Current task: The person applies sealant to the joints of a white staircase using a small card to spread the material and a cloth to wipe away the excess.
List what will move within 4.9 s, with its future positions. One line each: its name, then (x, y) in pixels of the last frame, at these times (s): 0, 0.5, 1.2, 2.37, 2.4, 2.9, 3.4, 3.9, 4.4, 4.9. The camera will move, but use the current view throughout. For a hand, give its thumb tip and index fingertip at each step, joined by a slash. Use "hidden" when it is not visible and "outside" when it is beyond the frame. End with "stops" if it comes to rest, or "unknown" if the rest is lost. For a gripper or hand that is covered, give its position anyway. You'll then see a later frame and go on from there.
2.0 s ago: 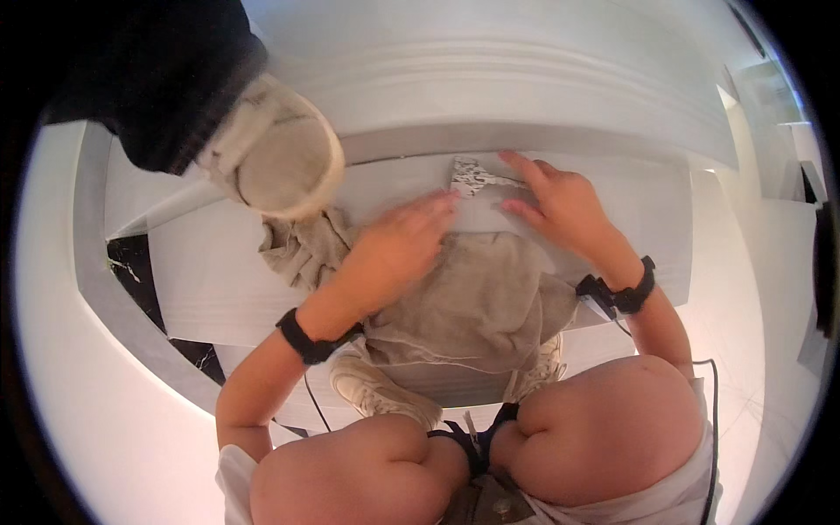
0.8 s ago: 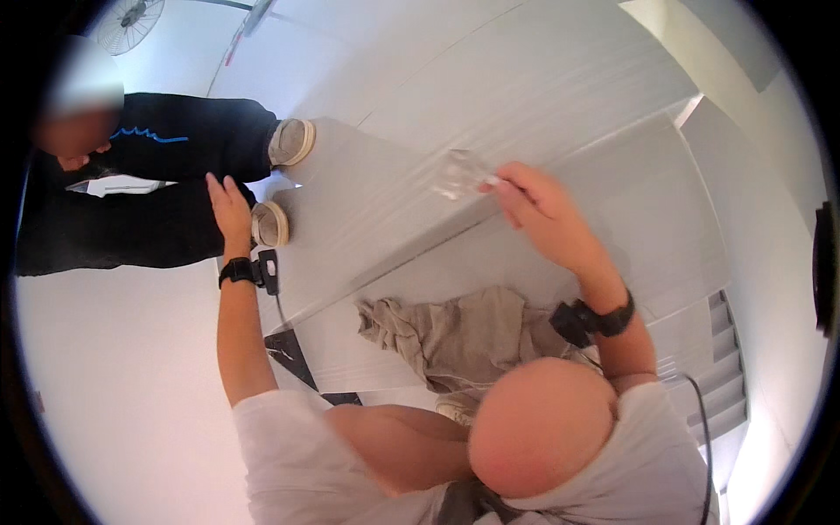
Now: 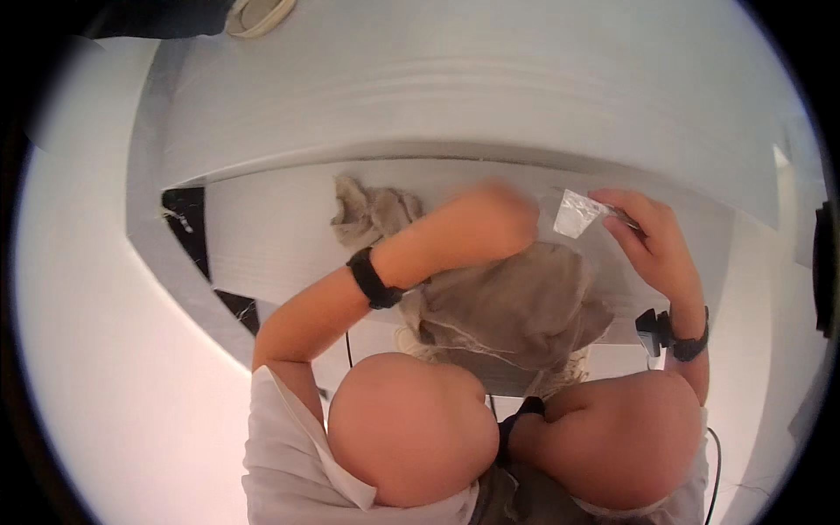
small metal scraper smeared with white sealant: (579, 213) (597, 295) (475, 213) (502, 191) (503, 193) (490, 196) (487, 191) (481, 191) (494, 192) (479, 188)
left hand: (507, 243)/(515, 232) (475, 227)/(499, 244) (456, 221)/(454, 201) (479, 202)/(486, 192) (479, 204)/(487, 194) (469, 203)/(476, 192) (466, 200)/(472, 188) (461, 193)/(466, 185) (476, 192)/(481, 184) (464, 192)/(466, 183)
right hand: (609, 219)/(598, 192) (621, 299)/(613, 287) (493, 232)/(494, 210) (508, 207)/(510, 185) (508, 208)/(510, 187) (492, 205)/(497, 187) (488, 201)/(495, 183) (482, 199)/(490, 183) (496, 199)/(503, 185) (482, 196)/(490, 180)

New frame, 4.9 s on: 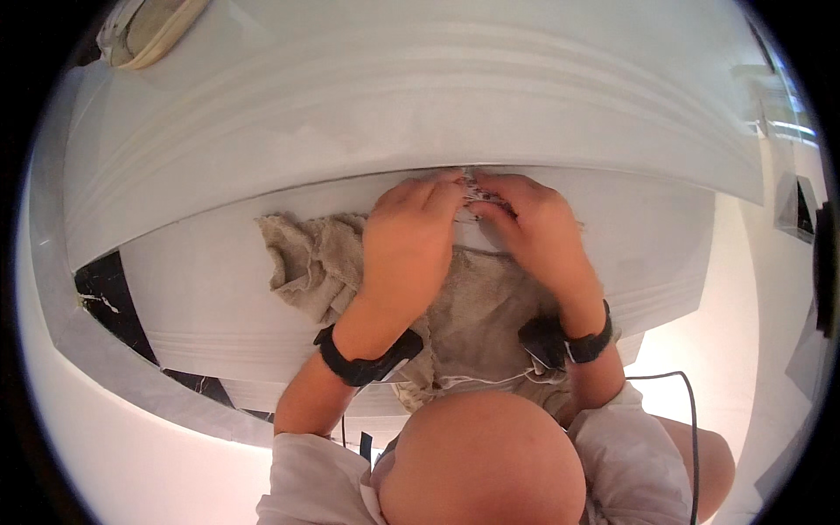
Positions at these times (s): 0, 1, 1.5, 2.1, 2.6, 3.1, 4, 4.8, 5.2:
small metal scraper smeared with white sealant: (471, 196) (395, 256) (382, 241) (426, 212) (622, 272) (631, 252) (606, 225) (627, 212) (634, 200)
left hand: (453, 204)/(455, 192) (450, 274)/(435, 214) (412, 254)/(415, 224) (429, 275)/(424, 246) (432, 292)/(441, 266) (386, 249)/(410, 219) (562, 289)/(606, 240) (586, 265)/(616, 225) (592, 255)/(613, 215)
right hand: (476, 206)/(481, 182) (434, 231)/(439, 219) (414, 254)/(413, 222) (472, 221)/(458, 194) (658, 260)/(660, 247) (656, 259)/(646, 240) (601, 231)/(607, 211) (630, 219)/(629, 202) (636, 208)/(632, 186)

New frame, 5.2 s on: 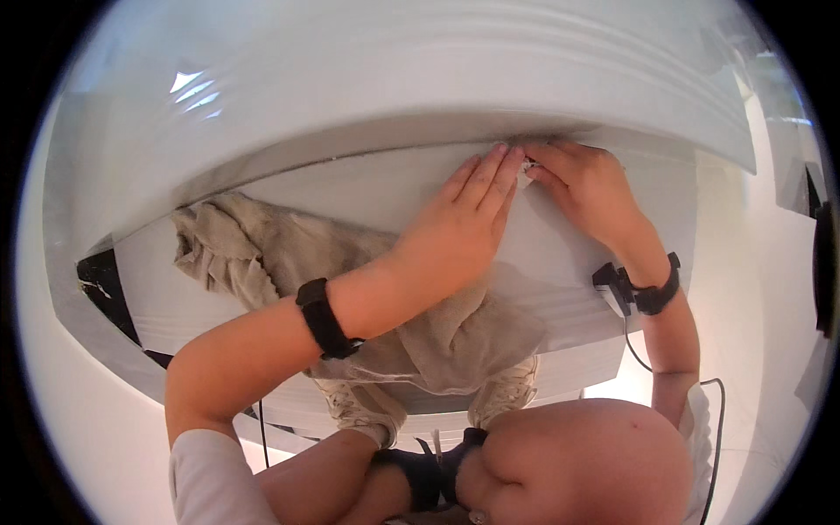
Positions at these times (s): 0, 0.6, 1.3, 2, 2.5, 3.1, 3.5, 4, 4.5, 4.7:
small metal scraper smeared with white sealant: (528, 165) (542, 171) (526, 177) (530, 174) (534, 177) (557, 176) (585, 178) (570, 194) (528, 176) (528, 175)
left hand: (483, 234)/(502, 186) (492, 223)/(512, 182) (480, 236)/(498, 186) (487, 230)/(501, 187) (490, 229)/(513, 182) (520, 221)/(540, 177) (547, 218)/(571, 175) (543, 227)/(562, 194) (485, 234)/(522, 186) (486, 243)/(519, 188)
right hand: (536, 175)/(525, 151) (548, 178)/(540, 152) (530, 184)/(530, 160) (536, 186)/(539, 162) (542, 187)/(545, 171) (563, 181)/(566, 169) (591, 184)/(590, 170) (572, 201)/(569, 178) (532, 191)/(534, 160) (532, 190)/(536, 158)

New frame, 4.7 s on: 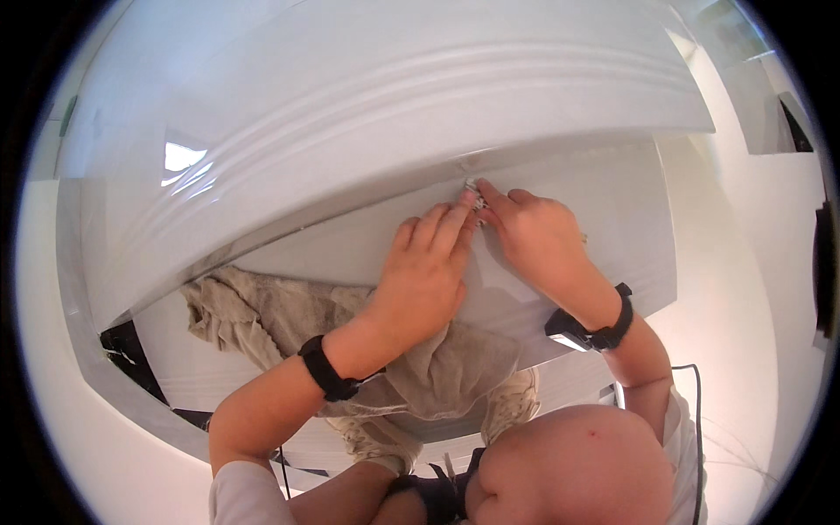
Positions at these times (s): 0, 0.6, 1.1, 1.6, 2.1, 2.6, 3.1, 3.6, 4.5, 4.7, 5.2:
small metal scraper smeared with white sealant: (478, 203) (488, 200) (494, 195) (504, 197) (496, 202) (524, 192) (479, 202) (502, 196) (495, 200) (447, 211) (500, 196)
left hand: (451, 276)/(469, 219) (445, 272)/(478, 210) (454, 261)/(478, 209) (474, 270)/(497, 214) (453, 279)/(479, 220) (485, 264)/(506, 211) (438, 282)/(458, 223) (465, 274)/(484, 216) (459, 260)/(475, 217) (419, 281)/(428, 235) (454, 266)/(482, 211)
right hand: (487, 216)/(485, 184) (495, 208)/(495, 180) (498, 204)/(498, 178) (515, 212)/(509, 178) (504, 210)/(502, 181) (531, 201)/(530, 175) (488, 211)/(481, 180) (507, 205)/(508, 178) (502, 211)/(499, 180) (459, 221)/(452, 192) (505, 204)/(507, 173)

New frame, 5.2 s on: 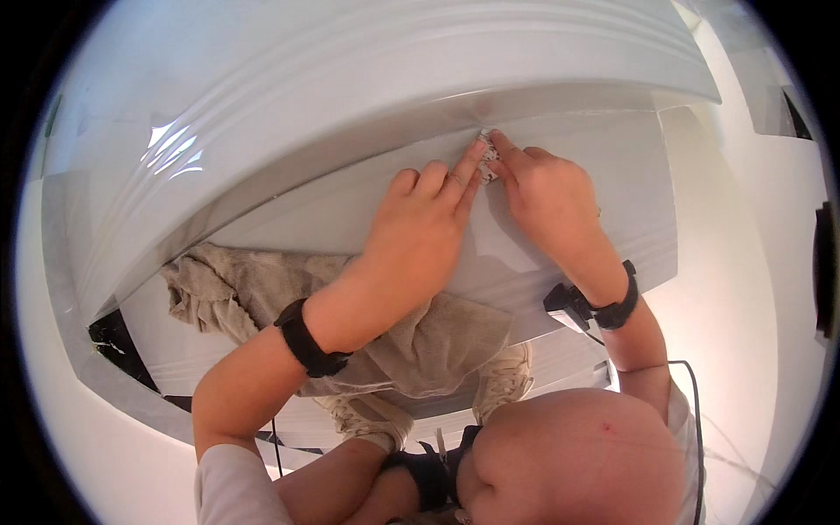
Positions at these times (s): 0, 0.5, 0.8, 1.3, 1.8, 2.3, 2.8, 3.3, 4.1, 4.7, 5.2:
small metal scraper smeared with white sealant: (490, 156) (451, 170) (463, 158) (454, 163) (446, 167) (448, 164) (441, 169) (451, 163) (463, 159) (443, 162) (457, 160)
left hand: (440, 232)/(469, 173) (419, 255)/(428, 206) (416, 265)/(431, 208) (439, 242)/(442, 178) (425, 242)/(427, 186) (440, 239)/(438, 175) (438, 243)/(431, 181) (451, 241)/(442, 176) (451, 235)/(449, 176) (438, 241)/(430, 175) (453, 247)/(446, 171)
right hand: (495, 166)/(497, 133) (461, 176)/(461, 149) (476, 166)/(479, 147) (465, 175)/(463, 153) (461, 176)/(448, 151) (477, 169)/(448, 144) (462, 169)/(435, 145) (482, 167)/(446, 141) (484, 161)/(460, 143) (475, 166)/(433, 142) (483, 167)/(459, 147)

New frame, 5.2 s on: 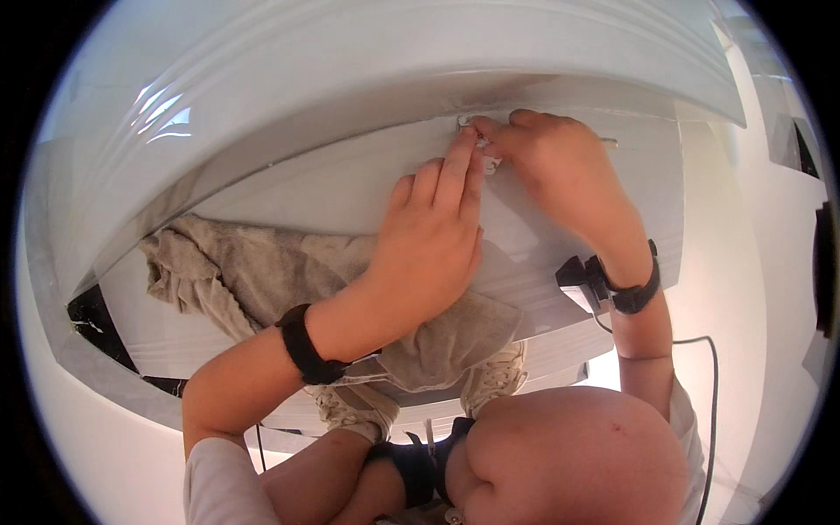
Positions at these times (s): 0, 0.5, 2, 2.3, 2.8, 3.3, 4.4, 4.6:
small metal scraper smeared with white sealant: (483, 144) (469, 146) (444, 149) (480, 146) (424, 154) (490, 145) (466, 145) (455, 149)
left hand: (467, 237)/(472, 155) (455, 236)/(453, 157) (429, 237)/(427, 174) (458, 227)/(465, 166) (422, 249)/(416, 178) (461, 242)/(473, 170) (445, 249)/(452, 173) unknown
right hand: (510, 156)/(486, 131) (488, 150)/(467, 127) (464, 158)/(440, 128) (495, 154)/(473, 121) (440, 159)/(417, 128) (502, 151)/(496, 130) (481, 157)/(470, 131) (471, 161)/(455, 127)

